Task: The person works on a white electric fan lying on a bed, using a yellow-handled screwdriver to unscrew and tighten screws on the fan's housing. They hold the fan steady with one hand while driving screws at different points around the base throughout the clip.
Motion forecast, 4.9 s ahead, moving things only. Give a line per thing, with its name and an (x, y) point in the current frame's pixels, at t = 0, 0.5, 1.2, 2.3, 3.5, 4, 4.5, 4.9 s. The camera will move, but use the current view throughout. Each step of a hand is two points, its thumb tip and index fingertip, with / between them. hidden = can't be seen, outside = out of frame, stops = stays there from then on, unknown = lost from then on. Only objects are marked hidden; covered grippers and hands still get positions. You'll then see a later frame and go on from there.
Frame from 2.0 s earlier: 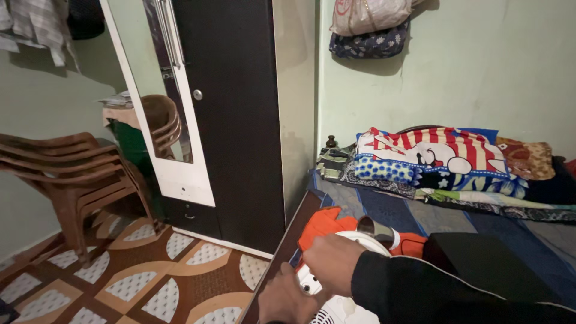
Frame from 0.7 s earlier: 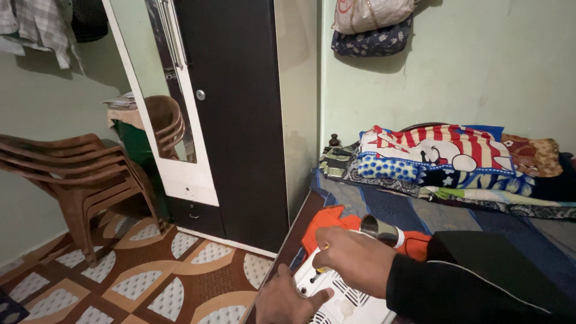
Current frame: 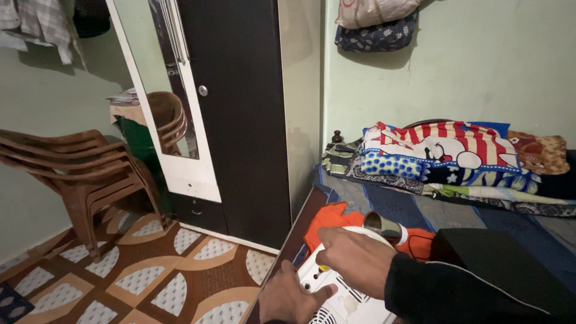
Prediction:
left hand: (334, 289)/(293, 277) (334, 291)/(292, 277) (340, 286)/(295, 275) (340, 285)/(293, 271) (343, 284)/(296, 273) (345, 286)/(300, 270) (337, 288)/(297, 270) (336, 286)/(290, 266)
right hand: (343, 268)/(332, 266) (335, 276)/(332, 269) (327, 267)/(327, 262) (333, 275)/(330, 254) (330, 281)/(328, 262) (332, 263)/(330, 256) (325, 283)/(320, 253) (328, 265)/(337, 257)

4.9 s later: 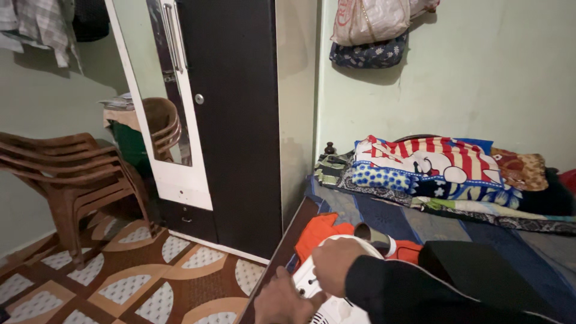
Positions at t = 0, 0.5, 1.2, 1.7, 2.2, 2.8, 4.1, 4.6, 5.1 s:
left hand: (326, 296)/(280, 276) (325, 298)/(280, 279) (323, 298)/(281, 287) (324, 297)/(281, 286) (325, 297)/(284, 287) (325, 299)/(282, 283) (328, 297)/(287, 288) (333, 293)/(287, 283) (336, 290)/(287, 279)
right hand: (318, 275)/(327, 267) (315, 277)/(315, 265) (318, 269)/(313, 259) (318, 276)/(313, 268) (319, 277)/(313, 273) (315, 279)/(309, 270) (321, 282)/(311, 272) (310, 279)/(313, 267) (304, 275)/(324, 268)

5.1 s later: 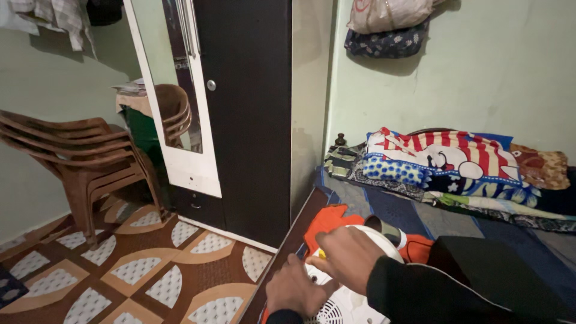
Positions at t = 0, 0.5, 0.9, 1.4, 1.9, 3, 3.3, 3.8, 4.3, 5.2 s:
yellow-handled screwdriver: (322, 254) (326, 263) (328, 261) (330, 259) (332, 256) (322, 266) (319, 269) hidden hidden hidden
left hand: (344, 280)/(294, 268) (344, 284)/(295, 266) (339, 283)/(293, 267) (339, 280)/(291, 269) (333, 292)/(287, 268) (332, 291)/(291, 281) (332, 291)/(290, 280) stops
right hand: (313, 264)/(333, 258) (331, 271)/(331, 256) (349, 277)/(349, 271) (323, 266)/(339, 260) (338, 263)/(327, 250) (333, 272)/(321, 266) (338, 270)/(322, 268) (329, 281)/(317, 265) (333, 272)/(323, 261) (327, 272)/(325, 258)

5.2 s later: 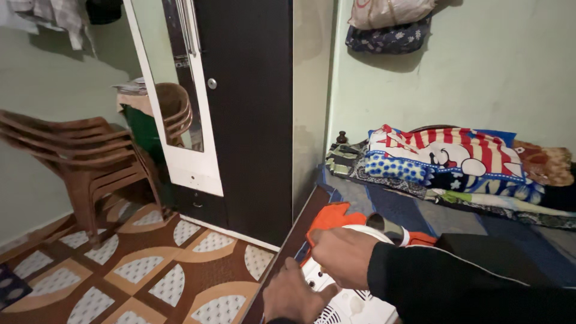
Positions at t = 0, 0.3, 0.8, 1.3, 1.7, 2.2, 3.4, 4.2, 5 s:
yellow-handled screwdriver: hidden hidden hidden (340, 248) (330, 251) (325, 262) hidden (327, 262) (325, 267)
right hand: (329, 270)/(328, 256) (331, 282)/(324, 263) (327, 262)/(332, 260) (343, 254)/(339, 246) (337, 255)/(330, 245) (335, 265)/(329, 261) (331, 276)/(322, 263) (327, 271)/(335, 263) (338, 282)/(340, 273)

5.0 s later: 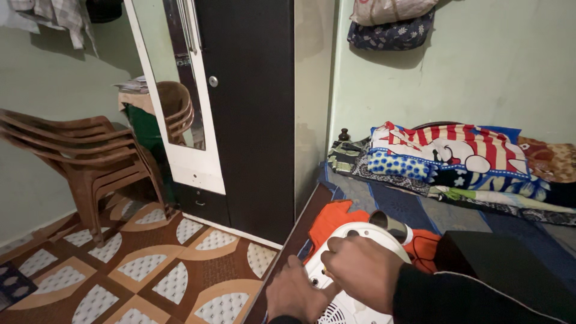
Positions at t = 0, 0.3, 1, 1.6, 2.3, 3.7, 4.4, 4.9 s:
yellow-handled screwdriver: (328, 265) (327, 267) (326, 263) (325, 261) hidden (341, 255) (334, 263) (334, 267)
right hand: (341, 280)/(343, 271) (337, 275)/(342, 266) (337, 277)/(335, 267) (332, 266)/(332, 259) (327, 259)/(341, 256) (334, 259)/(350, 257) (345, 268)/(337, 263) (345, 274)/(339, 269)

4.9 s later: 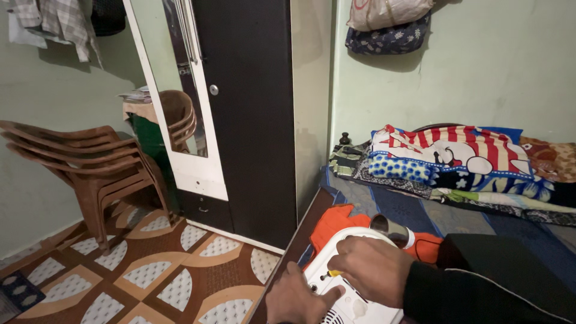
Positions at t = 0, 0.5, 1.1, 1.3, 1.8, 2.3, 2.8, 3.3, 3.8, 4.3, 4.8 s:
yellow-handled screwdriver: (335, 272) (331, 276) (331, 265) (331, 264) (336, 254) (341, 248) (346, 243) (350, 239) (346, 246) (352, 240) (327, 260)
left hand: (341, 292)/(297, 279) (344, 293)/(299, 280) (349, 284)/(300, 270) (351, 281)/(299, 268) (350, 283)/(298, 268) (351, 284)/(299, 270) (351, 284)/(299, 268) (349, 285)/(299, 267) (330, 288)/(305, 263) (325, 305)/(304, 267) (319, 309)/(302, 288)
right hand: (346, 279)/(340, 274) (355, 284)/(347, 278) (341, 270)/(341, 265) (335, 268)/(344, 262) (331, 262)/(347, 259) (343, 276)/(339, 265) (341, 274)/(346, 265) (349, 239)/(356, 243) (345, 272)/(353, 238) (353, 264)/(356, 234) (321, 284)/(334, 247)

